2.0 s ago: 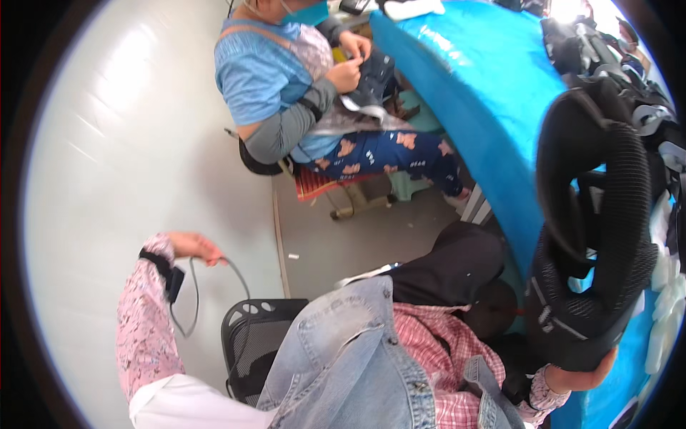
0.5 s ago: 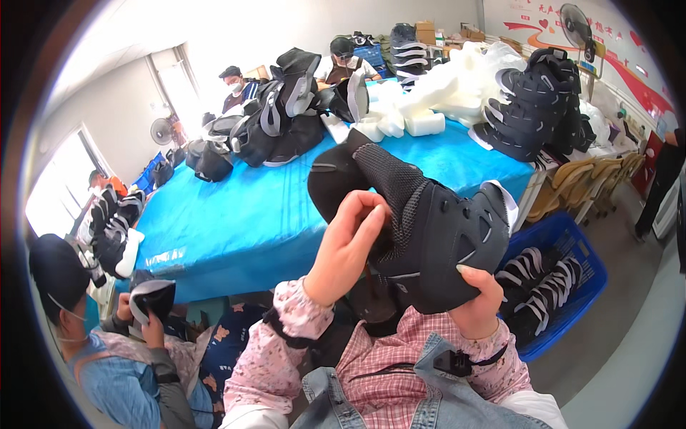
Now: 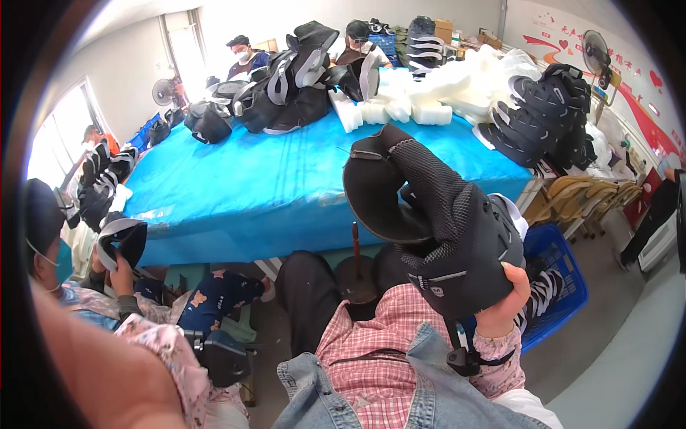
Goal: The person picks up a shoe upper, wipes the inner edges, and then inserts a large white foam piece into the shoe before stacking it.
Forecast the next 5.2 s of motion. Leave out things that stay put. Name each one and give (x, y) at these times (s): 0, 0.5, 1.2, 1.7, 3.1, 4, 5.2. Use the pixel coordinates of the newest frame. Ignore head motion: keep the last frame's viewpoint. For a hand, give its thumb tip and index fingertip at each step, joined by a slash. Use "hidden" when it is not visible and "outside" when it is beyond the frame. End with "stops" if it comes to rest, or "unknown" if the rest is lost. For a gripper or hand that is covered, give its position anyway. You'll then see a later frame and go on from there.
black shoe upper: (445, 231) (411, 223) (397, 239) (414, 225) (395, 239) (334, 131) (338, 156)
right hand: (510, 267)/(489, 262) (494, 257)/(456, 229) (462, 281)/(428, 251) (471, 277)/(443, 256) (436, 279)/(422, 239) (387, 238)/(384, 216) (345, 190)/(345, 176)

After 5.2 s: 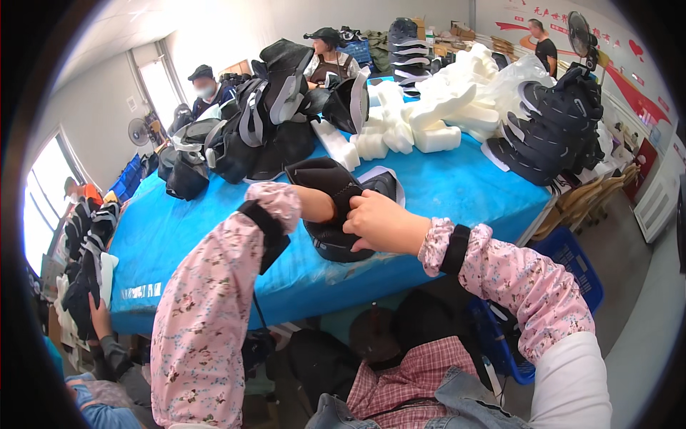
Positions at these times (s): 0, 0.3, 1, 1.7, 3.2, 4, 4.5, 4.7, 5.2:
black shoe upper: (343, 209) (346, 205) (353, 201) (348, 205) (417, 213) (416, 233) (412, 229) (367, 214) (355, 209)
left hand: (327, 222)/(324, 225) (334, 224)/(330, 227) (345, 224)/(342, 225) (350, 249)/(342, 234) (426, 243)/(407, 234) (420, 259)/(406, 232) (403, 284)/(391, 256) (370, 250)/(348, 239) (336, 244)/(323, 211)
right hand: (358, 251)/(356, 234) (359, 249)/(359, 236) (356, 258)/(365, 240) (360, 221)/(359, 212) (412, 164)/(423, 183) (418, 152)/(430, 182) (433, 160)/(442, 184) (442, 177)/(451, 165) (405, 281)/(387, 242)

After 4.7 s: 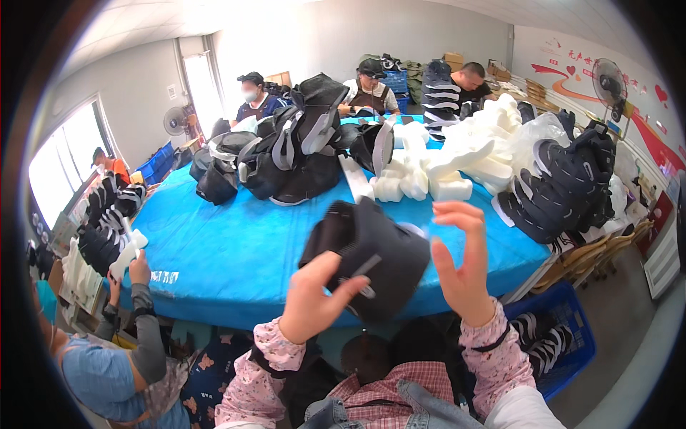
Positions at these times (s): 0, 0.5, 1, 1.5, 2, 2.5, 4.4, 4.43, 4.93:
black shoe upper: (367, 257) (356, 252) (400, 281) (401, 282) (391, 288) (348, 270) (374, 280) (376, 280) (364, 289)
left hand: (364, 287)/(348, 275) (335, 280)/(330, 250) (396, 346)/(389, 323) (398, 342)/(386, 318) (353, 306)/(345, 282) (253, 261)/(276, 245) (310, 250)/(323, 253) (294, 246)/(309, 251) (313, 273)/(322, 260)
right hand: (429, 239)/(439, 230) (388, 317)/(380, 282) (390, 290)/(403, 248) (395, 289)/(409, 245) (405, 298)/(405, 275) (445, 265)/(457, 232) (409, 317)/(398, 306) (415, 320)/(400, 307) (415, 291)/(419, 256)

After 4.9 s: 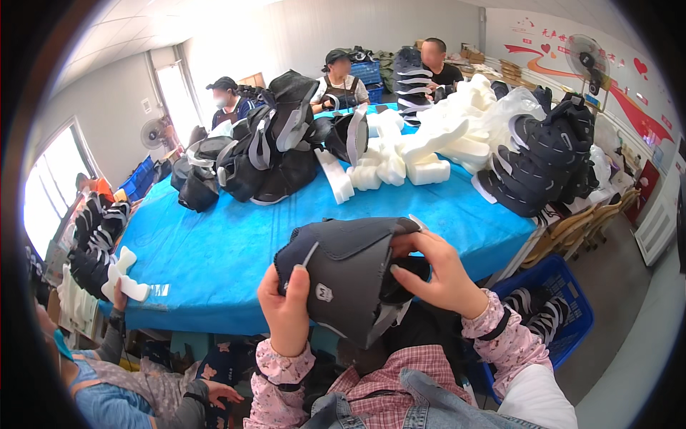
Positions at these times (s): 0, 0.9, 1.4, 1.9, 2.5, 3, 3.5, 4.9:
black shoe upper: (345, 277) (361, 324) (367, 358) (365, 354) (346, 364) (354, 365) (377, 361) (368, 346)
left hand: (293, 265)/(301, 252) (327, 231)/(339, 246) (350, 270)/(356, 287) (344, 277)/(352, 287) (323, 295)/(341, 289) (340, 290)/(357, 285) (366, 292)/(385, 284) (362, 288)/(381, 279)
right hand: (397, 274)/(397, 238) (379, 258)/(380, 235) (380, 310)/(381, 300) (379, 299)/(381, 289) (346, 329)/(344, 322) (349, 311)/(348, 295) (351, 324)/(351, 313) (363, 315)/(345, 314)

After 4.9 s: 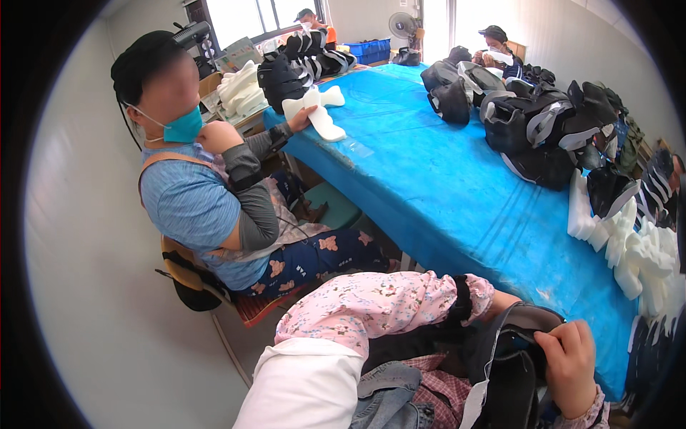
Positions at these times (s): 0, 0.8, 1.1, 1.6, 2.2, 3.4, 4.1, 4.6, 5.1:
black shoe upper: (509, 370) (509, 372) (508, 372) (508, 372) (442, 361) (425, 351) (452, 377) (453, 385) (483, 382)
left hand: (548, 322)/(556, 328) (541, 324)/(552, 326) (542, 322)/(551, 327) (539, 324)/(549, 327) (449, 327)/(470, 324) (328, 228)/(334, 223) (417, 254)/(420, 209) (484, 374)/(511, 347) (503, 352)/(511, 335)
right hand: (549, 352)/(545, 340) (560, 342)/(555, 331) (558, 341)/(553, 330) (556, 343)/(554, 330) (462, 331)/(467, 318) (449, 325)/(458, 316) (480, 357)/(489, 349) (486, 357)/(496, 350) (515, 351)/(525, 344)

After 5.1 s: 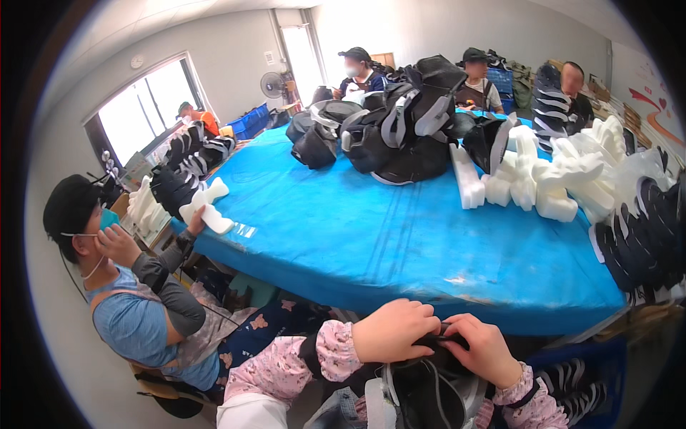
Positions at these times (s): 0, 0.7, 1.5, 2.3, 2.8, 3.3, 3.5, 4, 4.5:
black shoe upper: (427, 386) (432, 388) (422, 393) (442, 349) (447, 352) (427, 383) (423, 394) stops
left hand: (430, 352)/(431, 335) (433, 333)/(430, 322) (427, 336)/(433, 330) (435, 324)/(439, 317) (440, 327)/(445, 320) (430, 329)/(435, 320) (432, 332)/(432, 323) (429, 331)/(422, 324) (443, 320)/(444, 297)
right hand: (447, 345)/(452, 335) (458, 339)/(470, 327) (455, 348)/(461, 335) (450, 337)/(457, 329) (454, 339)/(461, 332) (455, 336)/(460, 331) (458, 339)/(467, 333) (454, 338)/(466, 333) (458, 327)/(469, 309)

